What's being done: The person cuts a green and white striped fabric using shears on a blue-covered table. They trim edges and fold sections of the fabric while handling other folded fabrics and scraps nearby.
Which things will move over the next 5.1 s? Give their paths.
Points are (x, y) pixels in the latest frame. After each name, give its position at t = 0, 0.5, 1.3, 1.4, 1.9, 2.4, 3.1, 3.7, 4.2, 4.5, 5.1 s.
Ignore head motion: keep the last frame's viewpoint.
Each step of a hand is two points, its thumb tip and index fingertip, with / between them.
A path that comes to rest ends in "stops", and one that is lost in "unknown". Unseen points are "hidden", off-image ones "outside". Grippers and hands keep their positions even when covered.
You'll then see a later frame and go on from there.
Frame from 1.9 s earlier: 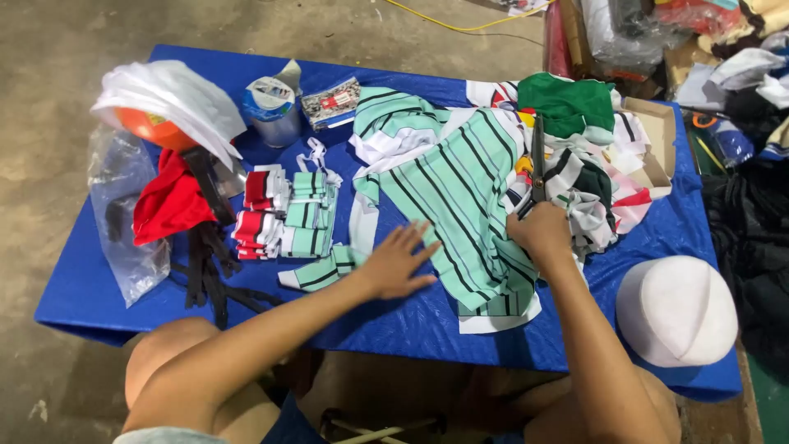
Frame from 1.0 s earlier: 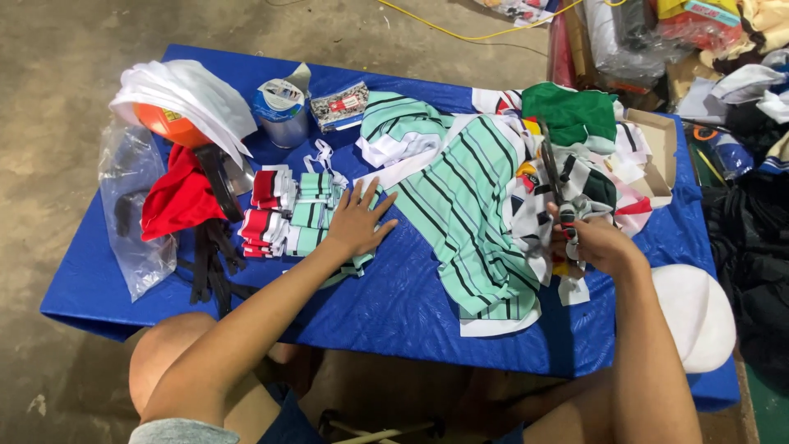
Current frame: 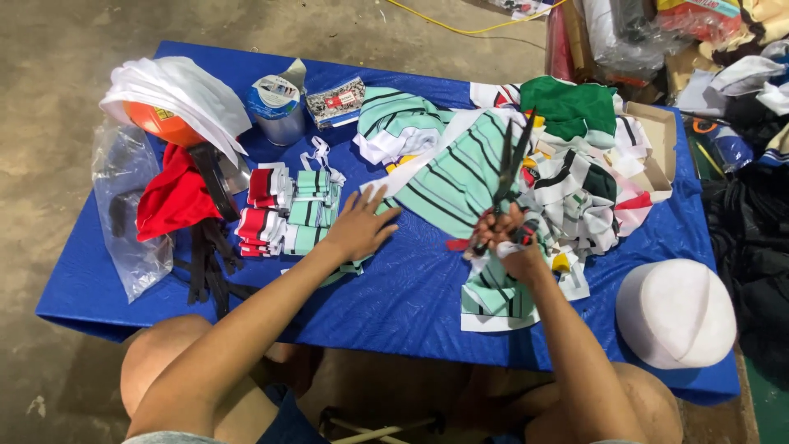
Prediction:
large black shears: (504, 191) (474, 196) (451, 258) (451, 257) (447, 266) (431, 249) (436, 244) (420, 241) stops
mint green striped fabric: (459, 187) (459, 187) (459, 187) (466, 202) (452, 205) (449, 199) (451, 200) (454, 201) (453, 201) (450, 200) (441, 200)
mint green striped fabric strip: (354, 261) (363, 251) (371, 235) (372, 235) (369, 237) (371, 238) (369, 234) (374, 237) (376, 234) stops
left hand: (398, 227)/(399, 210) (389, 203)/(376, 189) (374, 188)/(372, 188) (378, 190)/(370, 188) (360, 182)/(361, 181) (377, 197)/(362, 193) (365, 180)/(349, 177) (372, 191)/(371, 192) (372, 195)/(365, 193) (371, 195)/(359, 191) (366, 194)/(355, 190)
right hand: (500, 212)/(482, 226) (471, 219)/(463, 238) (449, 290)/(466, 304) (448, 277)/(463, 299) (465, 275)/(467, 310) (434, 267)/(445, 298) (432, 247)/(445, 279) (412, 247)/(429, 276) (409, 256)/(420, 279) (411, 258)/(420, 278) (414, 266)/(417, 281)

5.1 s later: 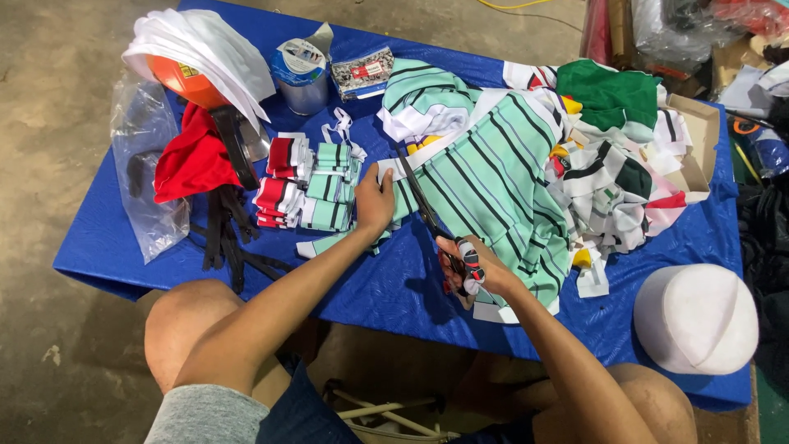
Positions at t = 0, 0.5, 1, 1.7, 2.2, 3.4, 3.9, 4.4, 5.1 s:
large black shears: (434, 224) (432, 225) (430, 224) (428, 224) (427, 225) (426, 217) (424, 218) (519, 207) (572, 191)
mint green striped fabric: (491, 184) (489, 184) (492, 183) (491, 183) (490, 183) (484, 181) (482, 183) (510, 185) (510, 185)
mint green striped fabric strip: (396, 212) (397, 213) (399, 212) (399, 212) (398, 213) (397, 214) (396, 216) (370, 224) (445, 229)
left hand: (386, 172)/(375, 167) (387, 172)/(374, 167) (386, 173)/(374, 167) (384, 175)/(371, 167) (384, 176)/(370, 169) (384, 176)/(369, 169) (384, 176)/(371, 168) (369, 136)/(366, 123) (457, 201)/(464, 199)
right hand: (432, 249)/(433, 265) (432, 251)/(430, 264) (429, 266)/(435, 272) (424, 243)/(439, 271) (428, 246)/(441, 271) (425, 238)/(442, 264) (422, 240)/(445, 267) (487, 217)/(503, 224) (461, 227)/(459, 215)

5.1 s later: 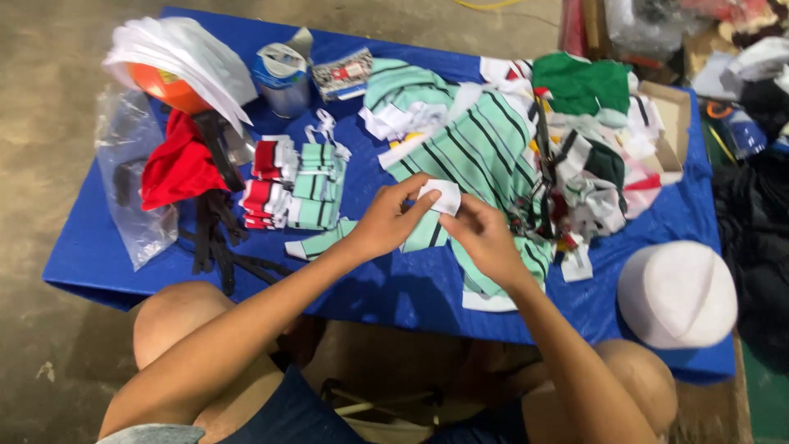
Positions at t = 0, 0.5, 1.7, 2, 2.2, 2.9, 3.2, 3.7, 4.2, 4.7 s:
mint green striped fabric strip: (427, 220) (459, 205) (445, 197) (444, 197) (450, 192) (426, 202) (428, 200) (442, 196) (442, 200) (430, 202)
left hand: (436, 191)/(443, 190) (448, 226)/(441, 243) (434, 204)/(438, 201) (444, 201)/(451, 203) (438, 196)/(447, 199) (433, 194)/(427, 188) (436, 197)/(431, 184) (436, 197)/(431, 193) (434, 203)/(440, 205) (440, 195)/(441, 192)
right hand: (442, 217)/(439, 206) (499, 163)/(489, 174) (461, 183)/(461, 184) (467, 176)/(472, 175) (473, 172)/(476, 171) (436, 201)/(450, 176) (435, 202)/(440, 198) (457, 190)/(456, 190) (464, 181)/(466, 168) (445, 192)/(448, 180)

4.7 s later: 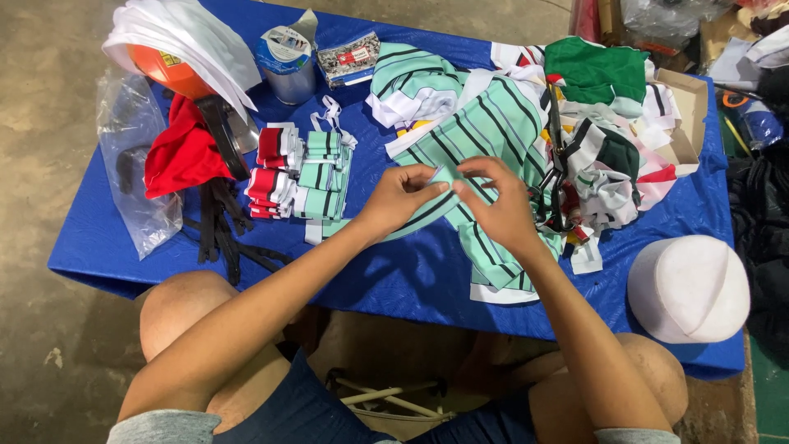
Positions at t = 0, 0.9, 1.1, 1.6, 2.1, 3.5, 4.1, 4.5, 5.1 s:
left hand: (450, 186)/(452, 183) (441, 186)/(439, 190) (442, 185)/(439, 195) (446, 188)/(442, 173) (446, 187)/(444, 177) (450, 187)/(429, 171) (435, 181)/(431, 187) (441, 179)/(420, 164) (439, 184)/(429, 194)
right hand: (456, 183)/(459, 171) (468, 185)/(462, 195) (456, 196)/(463, 172) (463, 188)/(458, 180) (456, 195)/(457, 177) (460, 185)/(458, 179) (450, 190)/(466, 157) (448, 194)/(448, 183) (467, 176)/(451, 187)

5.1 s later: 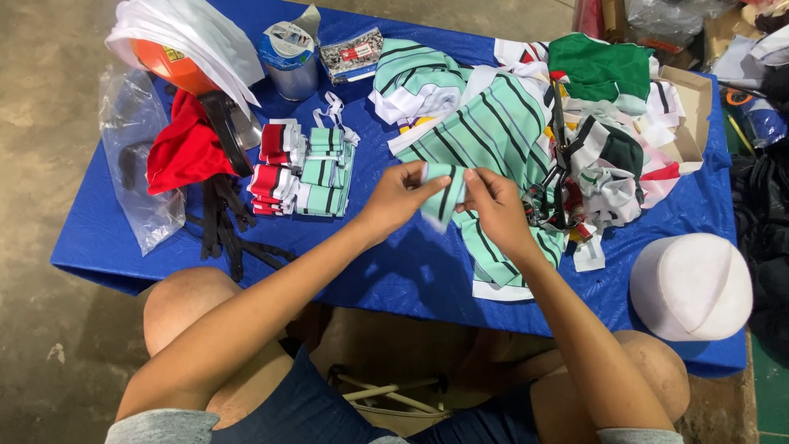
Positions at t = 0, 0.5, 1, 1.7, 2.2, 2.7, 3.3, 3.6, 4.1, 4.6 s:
mint green striped fabric strip: (443, 190) (432, 184) (431, 178) (436, 180) (444, 181) (446, 191) (451, 196) (440, 191) (439, 190) (403, 164)
left hand: (442, 180)/(432, 190) (437, 171)/(435, 169) (431, 171)/(428, 178) (443, 177)/(431, 161) (442, 183)/(425, 146) (446, 187)/(440, 187) (450, 201)/(447, 195) (432, 186)/(433, 188) (432, 170)/(438, 185) (399, 148)/(394, 136)
right hand: (470, 172)/(454, 183) (433, 209)/(440, 178) (456, 197)/(450, 186) (466, 176)/(465, 160) (459, 186)/(464, 158) (455, 190)/(462, 161) (476, 176)/(498, 133) (460, 194)/(471, 147) (445, 190)/(445, 189) (409, 171)/(415, 162)

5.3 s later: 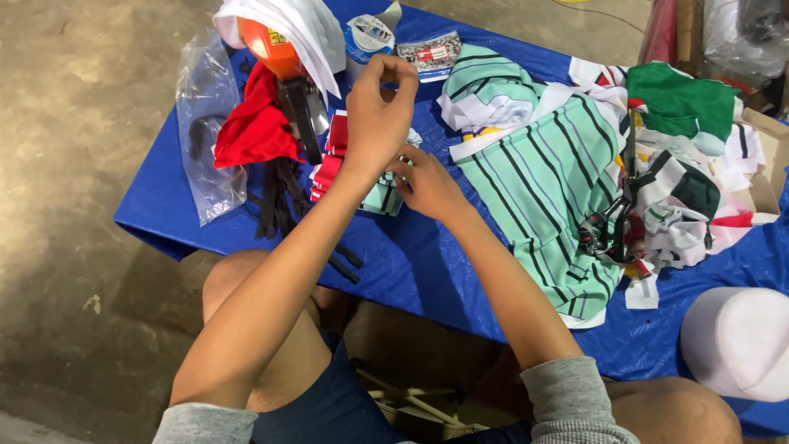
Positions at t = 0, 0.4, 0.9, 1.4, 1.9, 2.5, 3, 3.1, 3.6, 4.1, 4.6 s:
large black shears: (624, 191) (624, 191) (624, 191) (624, 191) (624, 191) (627, 190) (624, 189) (624, 190) (646, 186) (651, 162) (610, 175)
mint green striped fabric: (549, 191) (549, 191) (549, 191) (549, 191) (549, 191) (573, 190) (566, 188) (554, 180) (536, 180) (535, 152) (530, 144)
left hand: (410, 67)/(414, 74) (419, 76)/(421, 84) (404, 157)/(392, 161) (398, 171)/(387, 173) (435, 173)/(424, 168) (491, 182)/(478, 145) (465, 81)/(464, 75) (462, 62)/(458, 58) (448, 42)/(450, 42) (495, 214)/(504, 170) (532, 239)/(532, 168)
right hand: (400, 179)/(386, 171) (399, 176)/(394, 166) (397, 198)/(400, 201) (397, 192)/(398, 183) (468, 201)/(467, 196) (589, 227)/(602, 233) (595, 236)/(637, 224) (589, 235)/(624, 231) (654, 227)/(650, 191) (664, 186)/(621, 185) (555, 213)/(570, 204)

